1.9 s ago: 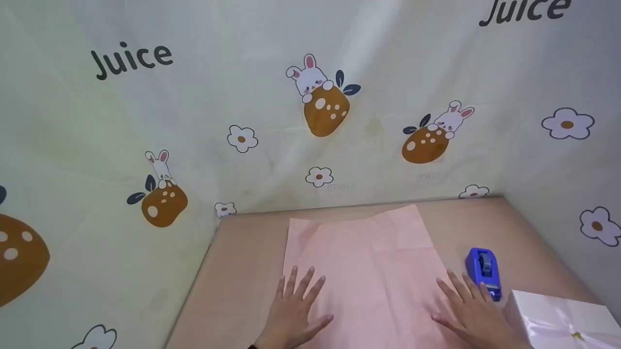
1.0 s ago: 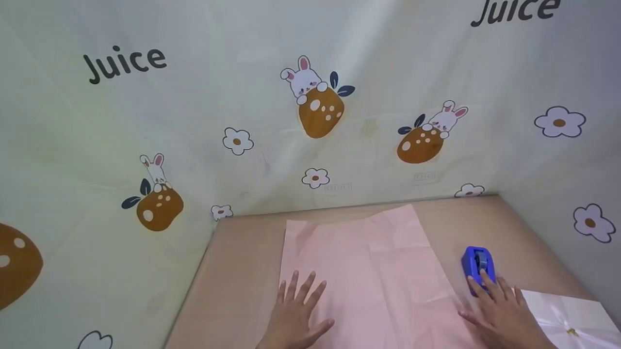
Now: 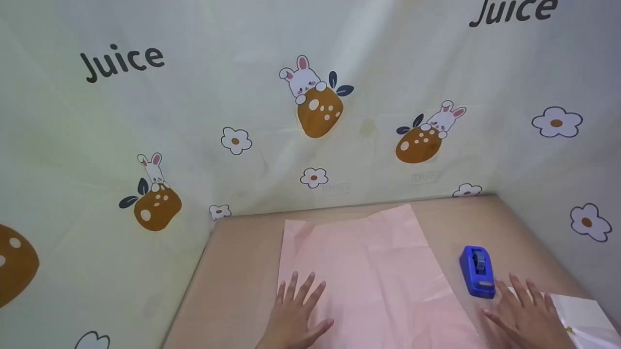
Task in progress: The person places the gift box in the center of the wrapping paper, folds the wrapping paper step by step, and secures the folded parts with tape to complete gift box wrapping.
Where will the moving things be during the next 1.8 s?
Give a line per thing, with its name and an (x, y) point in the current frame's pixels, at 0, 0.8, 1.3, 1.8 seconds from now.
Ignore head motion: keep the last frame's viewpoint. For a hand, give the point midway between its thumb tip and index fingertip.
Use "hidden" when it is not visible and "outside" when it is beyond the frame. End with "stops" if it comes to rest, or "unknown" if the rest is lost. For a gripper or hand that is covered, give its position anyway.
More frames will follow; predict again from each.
right hand: (486, 299) (505, 301) (521, 304) (534, 309)

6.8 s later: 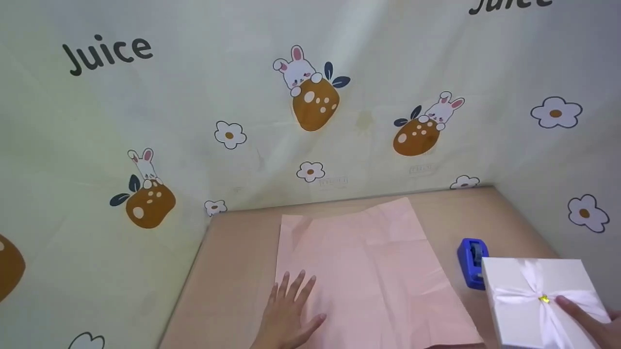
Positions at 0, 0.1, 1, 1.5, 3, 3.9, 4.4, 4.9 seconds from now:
white gift box with ribbon: hidden hidden (497, 284) (472, 281) (405, 289) (387, 292) (375, 281) (362, 269)

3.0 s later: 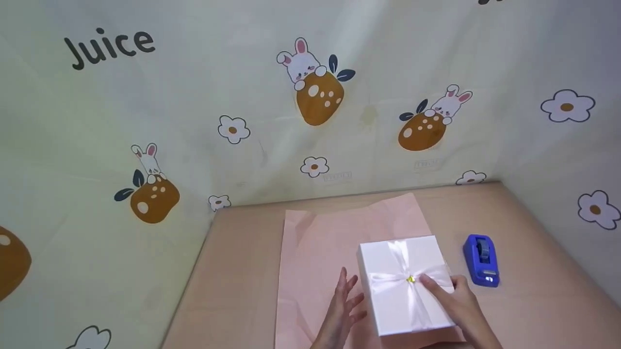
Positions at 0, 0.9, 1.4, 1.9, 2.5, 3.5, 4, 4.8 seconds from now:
white gift box with ribbon: (409, 285) (392, 288) (380, 277) (367, 265) (359, 253) (351, 257) stops
left hand: (340, 274) (354, 287) (343, 276) (334, 269) (326, 257) (319, 260) stops
right hand: (431, 283) (414, 285) (411, 282) (399, 272) (387, 259) (376, 261) stops

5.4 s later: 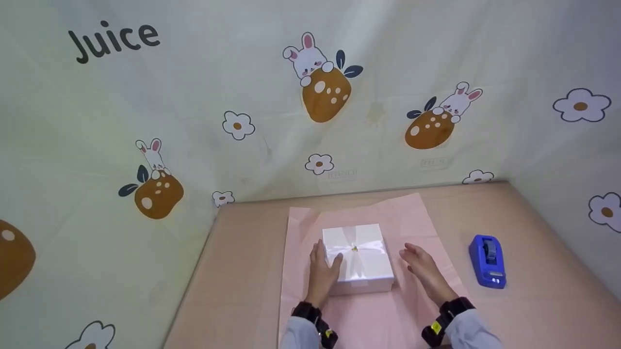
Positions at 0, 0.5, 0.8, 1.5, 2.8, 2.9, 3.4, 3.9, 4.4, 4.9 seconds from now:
pink wrapping paper: (370, 275) (370, 275) (370, 275) (370, 276) (367, 276) (365, 276) (359, 275) (349, 277) stops
left hand: (326, 250) (350, 255) (358, 261) (359, 262) (358, 262) (358, 262) (359, 262) (358, 261) (349, 255) (347, 251)
right hand: (400, 251) (431, 254) (446, 259) (452, 273) (424, 257) (420, 256) (403, 256) (380, 256) (366, 261) (356, 267)

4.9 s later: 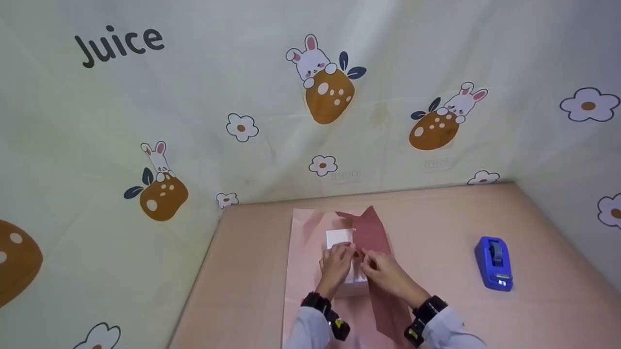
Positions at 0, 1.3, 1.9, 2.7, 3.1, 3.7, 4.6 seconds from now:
left hand: (351, 253) (350, 254) (350, 255) (349, 257) (349, 257) (349, 256) (327, 258)
right hand: (360, 269) (351, 283) (356, 279) (364, 259) (360, 261) stops

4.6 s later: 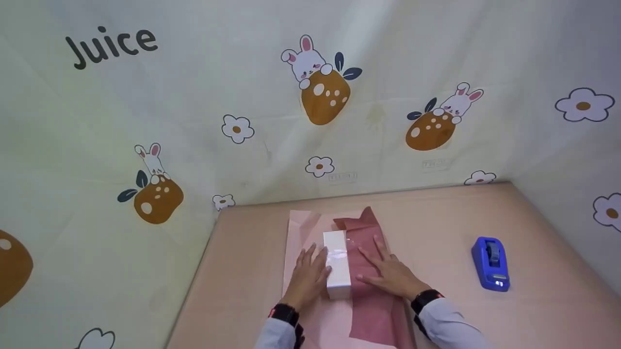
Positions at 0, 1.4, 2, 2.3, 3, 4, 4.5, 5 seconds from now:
pink wrapping paper: (350, 279) (351, 279) (355, 278) (357, 278) (357, 278) (360, 278) stops
left hand: (324, 260) (291, 274) (314, 263) (323, 260) (324, 265) (325, 278) (321, 233) (319, 235)

